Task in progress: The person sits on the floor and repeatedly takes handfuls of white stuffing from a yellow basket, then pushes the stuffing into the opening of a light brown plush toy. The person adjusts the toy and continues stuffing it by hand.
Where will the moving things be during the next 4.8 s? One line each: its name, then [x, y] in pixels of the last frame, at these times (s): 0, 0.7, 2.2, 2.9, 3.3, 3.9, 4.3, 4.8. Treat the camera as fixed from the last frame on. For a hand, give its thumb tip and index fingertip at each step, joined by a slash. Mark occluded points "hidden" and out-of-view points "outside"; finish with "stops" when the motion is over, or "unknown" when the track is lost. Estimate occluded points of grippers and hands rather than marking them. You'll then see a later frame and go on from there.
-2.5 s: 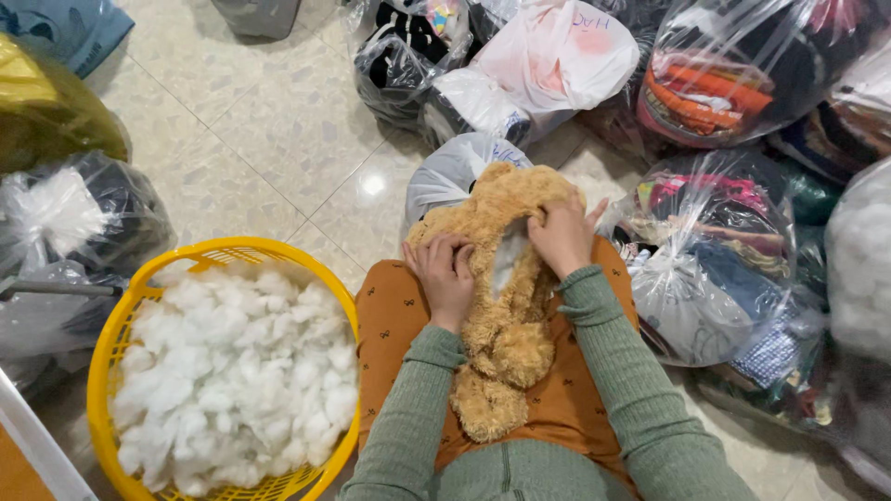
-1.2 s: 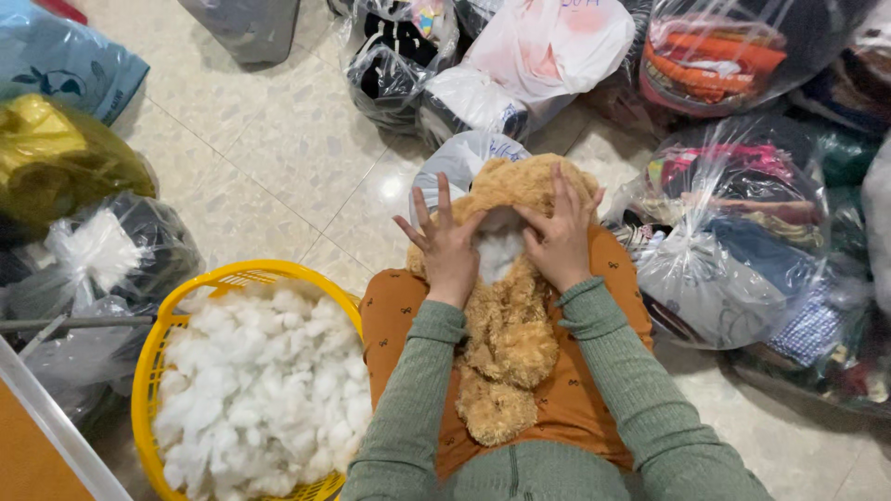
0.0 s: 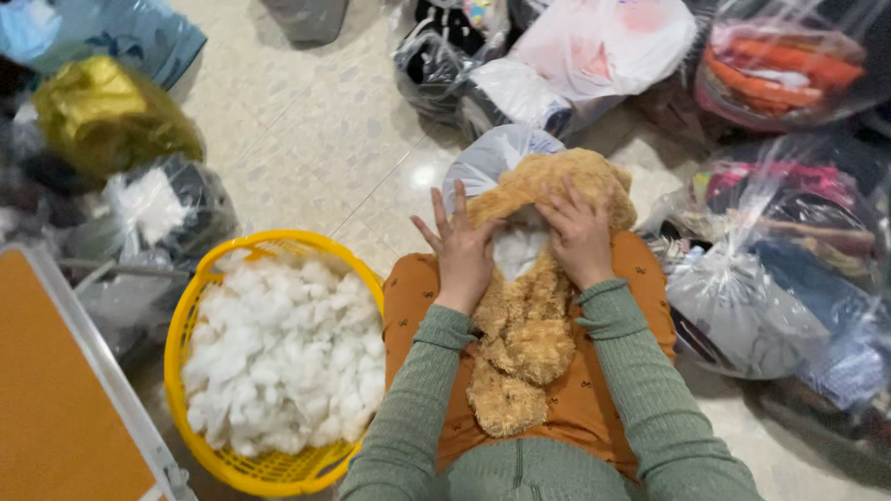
left hand: [491, 234]/[503, 228] [362, 320]/[327, 286] [506, 243]/[515, 220] [521, 250]/[527, 211] [529, 242]/[530, 232] [506, 248]/[483, 197] [510, 257]/[492, 207] [508, 252]/[491, 207]
right hand: [555, 220]/[538, 203] [553, 219]/[539, 199] [558, 225]/[549, 197] [560, 228]/[554, 194] [544, 236]/[552, 196] [547, 229]/[547, 202] [563, 181]/[558, 182] [535, 231]/[540, 166]

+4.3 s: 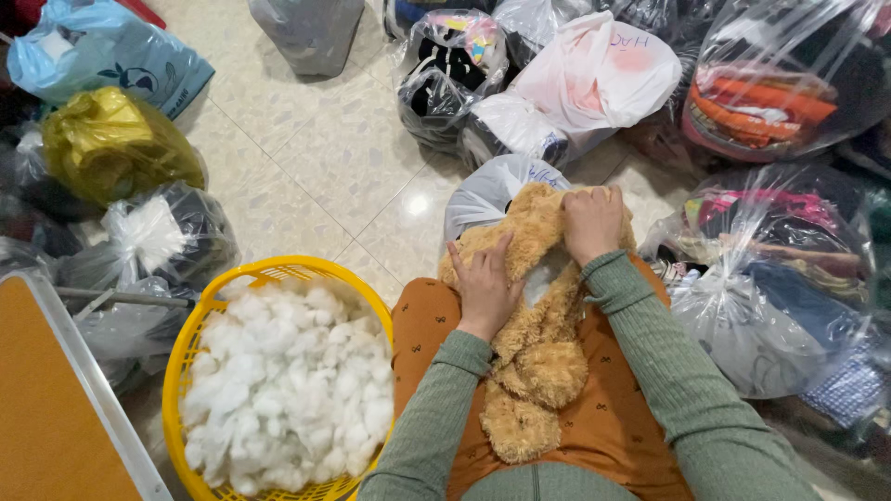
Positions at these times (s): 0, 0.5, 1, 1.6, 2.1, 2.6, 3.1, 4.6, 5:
left hand: [524, 281]/[507, 232] [522, 276]/[506, 233] [517, 275]/[502, 234] [517, 277]/[511, 239] [514, 282]/[517, 246] [514, 282]/[514, 247] [515, 281]/[524, 254] stops
right hand: [572, 207]/[568, 208] [547, 256]/[552, 193] [547, 212]/[531, 197] [568, 238]/[588, 188] [564, 217]/[565, 178] [563, 232]/[596, 171] [575, 219]/[560, 187] [556, 231]/[546, 185] [561, 233]/[595, 173]

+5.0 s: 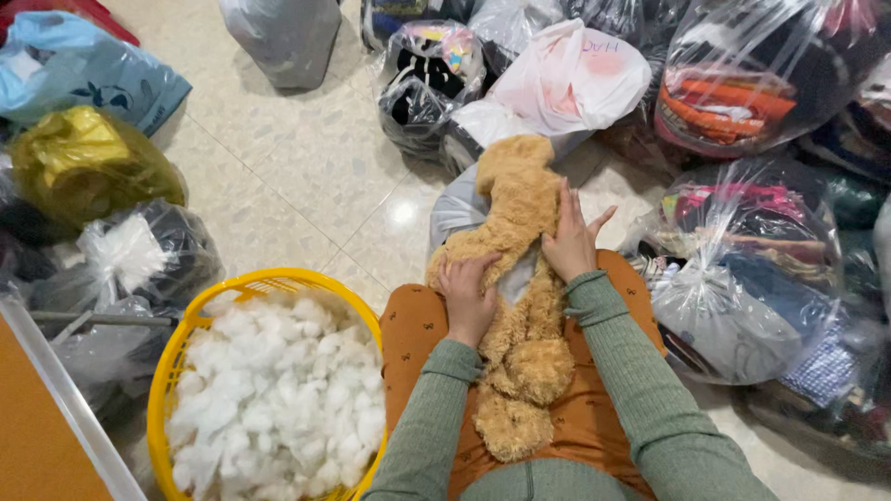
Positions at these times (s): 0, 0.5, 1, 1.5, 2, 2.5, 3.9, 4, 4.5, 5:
handful of white stuffing: hidden hidden hidden hidden hidden hidden hidden hidden [322, 365] [269, 354]
left hand: [491, 283]/[499, 256] [489, 285]/[498, 258] [477, 273]/[466, 244] [481, 272]/[494, 252] [490, 268]/[495, 249] [368, 308]/[361, 289] [327, 375]/[317, 369] [360, 369]/[323, 368] [348, 376]/[340, 377] [274, 370]/[272, 366]
right hand: [541, 233]/[569, 172] [530, 249]/[513, 229] [539, 239]/[560, 189] [540, 237]/[534, 223] [535, 244]/[524, 228] [544, 236]/[530, 234] [546, 241]/[539, 233] stops

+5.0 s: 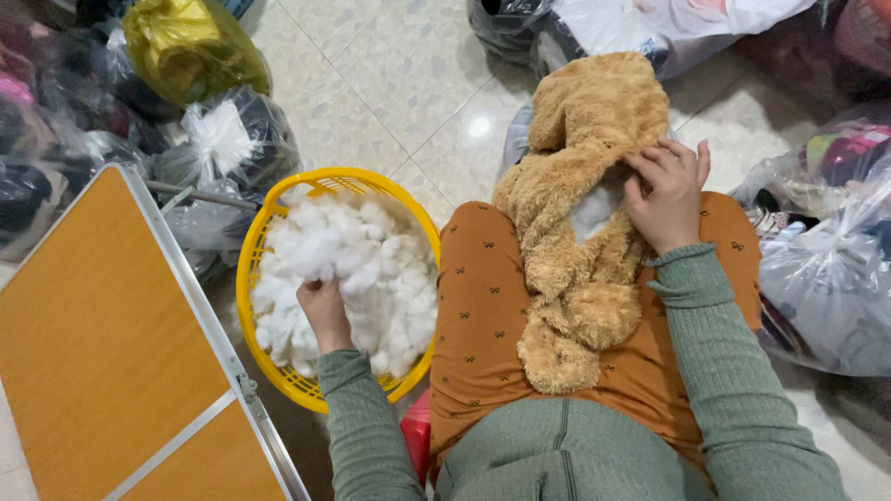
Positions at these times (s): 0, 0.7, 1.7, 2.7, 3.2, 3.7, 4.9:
handful of white stuffing: [331, 253] [463, 225] [605, 174] [596, 187] [595, 187] [601, 180] [612, 177]
left hand: [334, 269]/[334, 264] [452, 243]/[446, 232] [595, 212]/[595, 168] [579, 210]/[582, 185] [555, 204]/[540, 195] [550, 199]/[544, 198] [578, 213]/[564, 214]
right hand: [632, 178]/[629, 166] [632, 178]/[627, 159] [615, 188]/[624, 170] [593, 205]/[614, 159] [596, 198]/[626, 136] [612, 185]/[627, 148] [625, 168]/[622, 135]

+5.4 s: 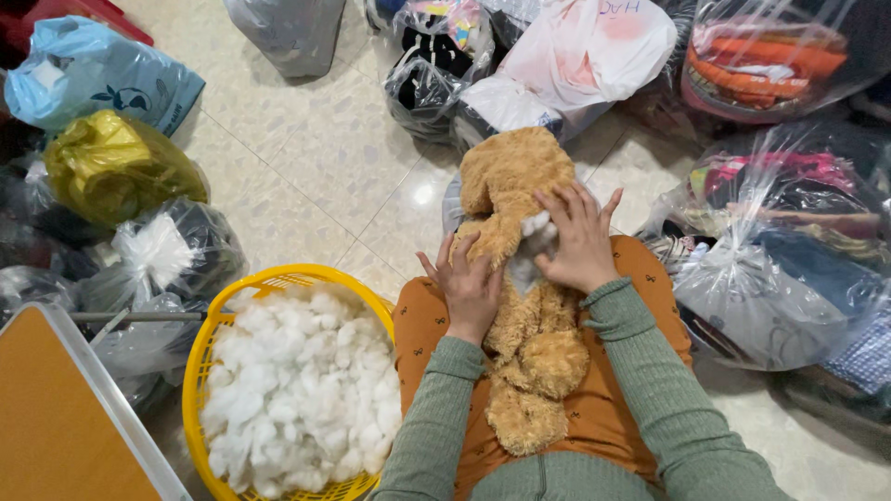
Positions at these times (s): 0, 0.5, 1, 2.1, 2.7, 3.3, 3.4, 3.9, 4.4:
light brown plush toy: [525, 281] [526, 279] [524, 281] [532, 278] [539, 284] stops
handful of white stuffing: [537, 231] [551, 227] [546, 232] [551, 218] [565, 227] [568, 223] [565, 226] [564, 225] hidden
left hand: [501, 269]/[493, 260] [508, 274]/[502, 269] [507, 274]/[503, 266] [518, 280]/[516, 272] [516, 275]/[513, 267] [520, 272]/[514, 259] [522, 271]/[516, 258] [524, 273]/[519, 261] [522, 274]/[522, 263]
right hand: [547, 255]/[540, 197] [570, 212]/[560, 188] [535, 237]/[528, 213] [560, 210]/[549, 189] [577, 236]/[586, 175] [570, 235]/[585, 171] [569, 229]/[582, 170] [551, 242]/[552, 182] [565, 216]/[555, 194]

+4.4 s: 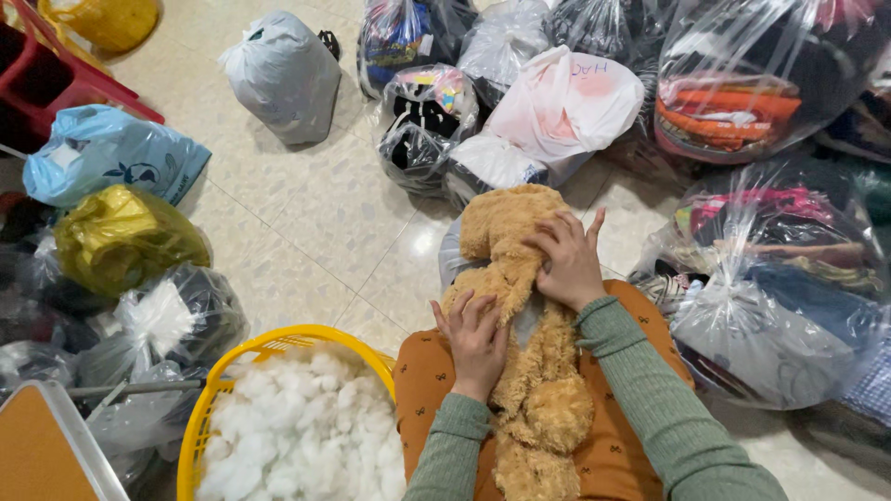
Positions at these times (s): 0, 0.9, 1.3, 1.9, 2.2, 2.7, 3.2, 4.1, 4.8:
handful of white stuffing: hidden hidden hidden hidden hidden hidden hidden [265, 413] [549, 285]
left hand: [504, 324]/[502, 314] [505, 324]/[497, 311] [504, 324]/[494, 304] [490, 316]/[478, 303] [491, 320]/[479, 306] [410, 327]/[401, 322] [368, 465]/[310, 448] [280, 447]/[267, 422] [528, 311]/[533, 296]
right hand: [542, 264]/[531, 245] [539, 279]/[542, 234] [542, 277]/[540, 239] [551, 284]/[543, 259] [545, 283]/[540, 263] [545, 287]/[543, 267] [547, 286]/[545, 272] [544, 284]/[543, 265] [552, 287]/[551, 259]

